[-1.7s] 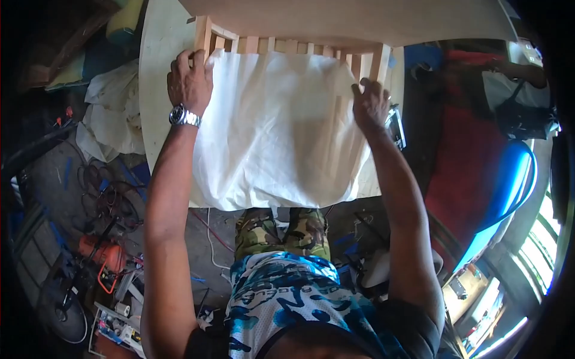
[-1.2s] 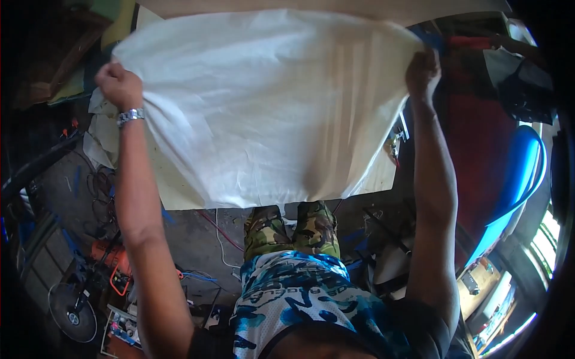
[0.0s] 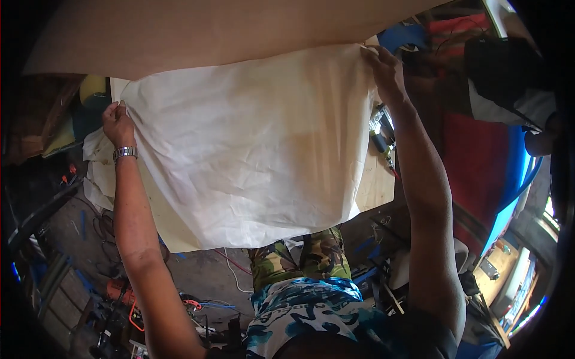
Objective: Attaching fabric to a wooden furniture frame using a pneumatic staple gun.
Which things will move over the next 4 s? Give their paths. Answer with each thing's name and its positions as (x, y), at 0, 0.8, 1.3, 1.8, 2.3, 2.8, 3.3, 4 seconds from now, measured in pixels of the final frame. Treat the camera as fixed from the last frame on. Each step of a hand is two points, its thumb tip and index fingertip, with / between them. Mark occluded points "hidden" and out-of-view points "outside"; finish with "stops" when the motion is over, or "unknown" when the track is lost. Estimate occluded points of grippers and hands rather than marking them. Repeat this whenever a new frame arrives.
white fabric sheet: (261, 145) (266, 138) (280, 140) (286, 139) (285, 139) (294, 138) (293, 142) (284, 155)
yellow-green pneumatic staple gun: (382, 133) (382, 133) (382, 133) (382, 133) (382, 133) (382, 133) (372, 127) (427, 95)
left hand: (121, 104)/(116, 104) (319, 70)/(320, 50) (339, 70)/(339, 47) (335, 65)/(339, 58) (332, 54)/(329, 54) (325, 44)/(313, 46) (312, 45)/(300, 47) (309, 48)/(297, 51)
right hand: (365, 50)/(361, 49) (363, 50)/(360, 50) (378, 51)/(370, 38) (373, 67)/(367, 57) (356, 48)/(351, 52) (339, 42)/(332, 49) (366, 149)/(375, 133) (418, 82)/(394, 93)

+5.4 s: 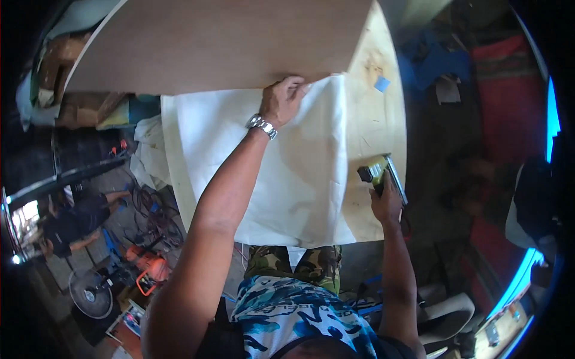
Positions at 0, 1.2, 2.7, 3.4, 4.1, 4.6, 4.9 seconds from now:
white fabric sheet: (270, 169) (288, 160) (275, 153) (274, 157) (278, 164) (272, 157) (278, 160)
yellow-green pneumatic staple gun: (381, 176) (407, 202) (280, 149) (293, 105) (282, 108) (297, 101) (294, 103)
left hand: (308, 86)/(303, 81) (324, 99)/(320, 95) (337, 103)/(333, 100) (331, 104)/(328, 96) (332, 103)/(328, 96) (328, 100)/(323, 89) (333, 103)/(331, 95)
right hand: (374, 193)/(389, 171) (403, 220)/(409, 208) (278, 173)/(302, 149) (303, 127)/(328, 110) (295, 132)/(321, 112) (307, 123)/(336, 109) (305, 123)/(330, 114)

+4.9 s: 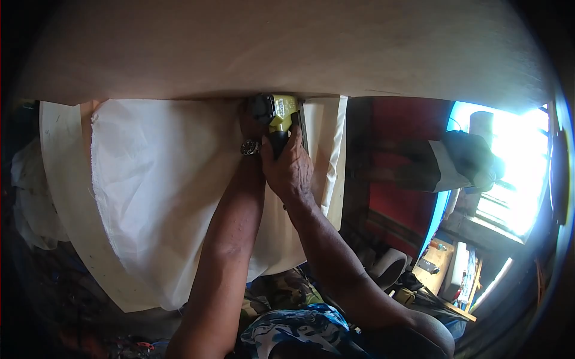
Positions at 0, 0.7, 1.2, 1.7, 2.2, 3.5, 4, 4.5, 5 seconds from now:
white fabric sheet: (205, 187) (197, 188) (213, 196) (202, 198) (197, 198) (212, 199) (219, 203) (220, 198) (227, 199)
yellow-green pneumatic staple gun: (279, 119) (274, 113) (274, 226) (257, 220) (265, 210) (269, 219) (291, 223) (297, 136) (283, 121)
left hand: (272, 109)/(267, 99) (268, 105)/(263, 93) (206, 138)/(195, 131) (60, 127)/(53, 136) (48, 143)/(50, 130) (279, 118)/(284, 101) (250, 117)/(246, 115) (247, 102)/(238, 100) (250, 100)/(246, 100)
right hand: (265, 141)/(295, 128) (267, 138)/(292, 125) (281, 253)/(283, 224) (267, 246)/(265, 212) (281, 230)/(264, 220) (278, 239)/(268, 227) (304, 246)/(288, 231) (307, 140)/(290, 157) (292, 119)/(276, 140)

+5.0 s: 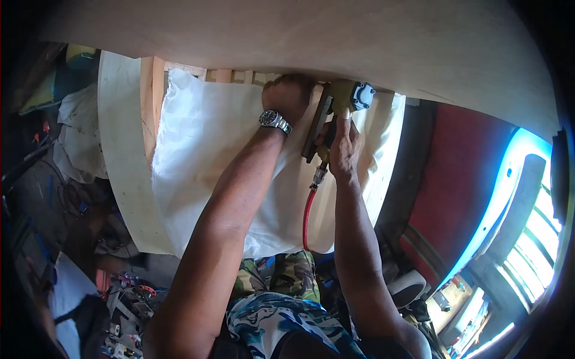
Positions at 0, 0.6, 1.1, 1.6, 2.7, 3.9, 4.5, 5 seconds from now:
white fabric sheet: (270, 175) (271, 176) (263, 174) (266, 169) (277, 158) (268, 182) stops
yellow-green pneumatic staple gun: (338, 109) (335, 110) (337, 127) (343, 132) (350, 156) (280, 194) (292, 213) (292, 213)
left hand: (309, 84)/(306, 83) (315, 83)/(308, 80) (279, 100)/(270, 99) (271, 91)/(265, 89) (277, 77)/(267, 74) (193, 258)/(188, 245) (256, 244)/(251, 237) (289, 253)/(284, 247)
right hand: (347, 110)/(328, 127) (344, 108)/(325, 126) (347, 125)/(325, 142) (354, 135)/(333, 146) (354, 162)/(331, 173) (263, 200)/(271, 184) (289, 274)/(292, 266) (329, 283)/(331, 276)

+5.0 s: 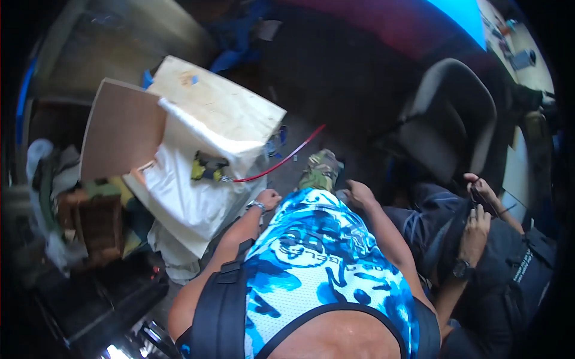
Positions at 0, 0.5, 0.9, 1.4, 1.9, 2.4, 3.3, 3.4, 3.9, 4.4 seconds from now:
metal staple strips: hidden hidden hidden (498, 25) (498, 25) (499, 22) outside (473, 8) (466, 9) (467, 10)
long thin beige fabric strip: hidden hidden (501, 56) (501, 56) (501, 56) (501, 56) (501, 56) (501, 56) (480, 20) (486, 17)
left hand: (281, 198)/(278, 199) (314, 116)/(312, 121) (321, 39)/(319, 43) (430, 5)/(429, 3) outside outside outside/(473, 6) outside/(473, 7) outside/(467, 10) outside/(467, 11)
right hand: (346, 191)/(348, 183) (379, 128)/(380, 125) (413, 88)/(410, 90) (471, 20)/(469, 22) (502, 37)/(501, 37) (496, 27)/(498, 28) outside/(477, 2) (489, 13)/(491, 16) (496, 24)/(496, 22) (504, 34)/(504, 35)

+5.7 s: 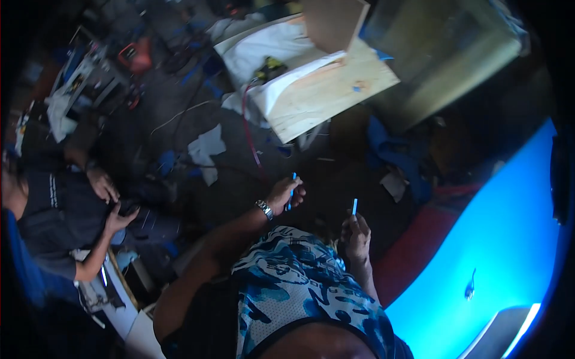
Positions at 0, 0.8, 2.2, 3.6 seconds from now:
metal staple strips: (292, 191) (223, 208) (209, 54) (274, 66)
metal staple strips: (355, 210) (248, 108) (257, 52) (322, 93)
left hand: (297, 180)/(300, 187) (212, 199)/(220, 198) (214, 48)/(216, 49) (270, 58)/(270, 65)
right hand: (355, 216)/(348, 212) (245, 96)/(241, 107) (256, 68)/(254, 73) (272, 71)/(277, 72)

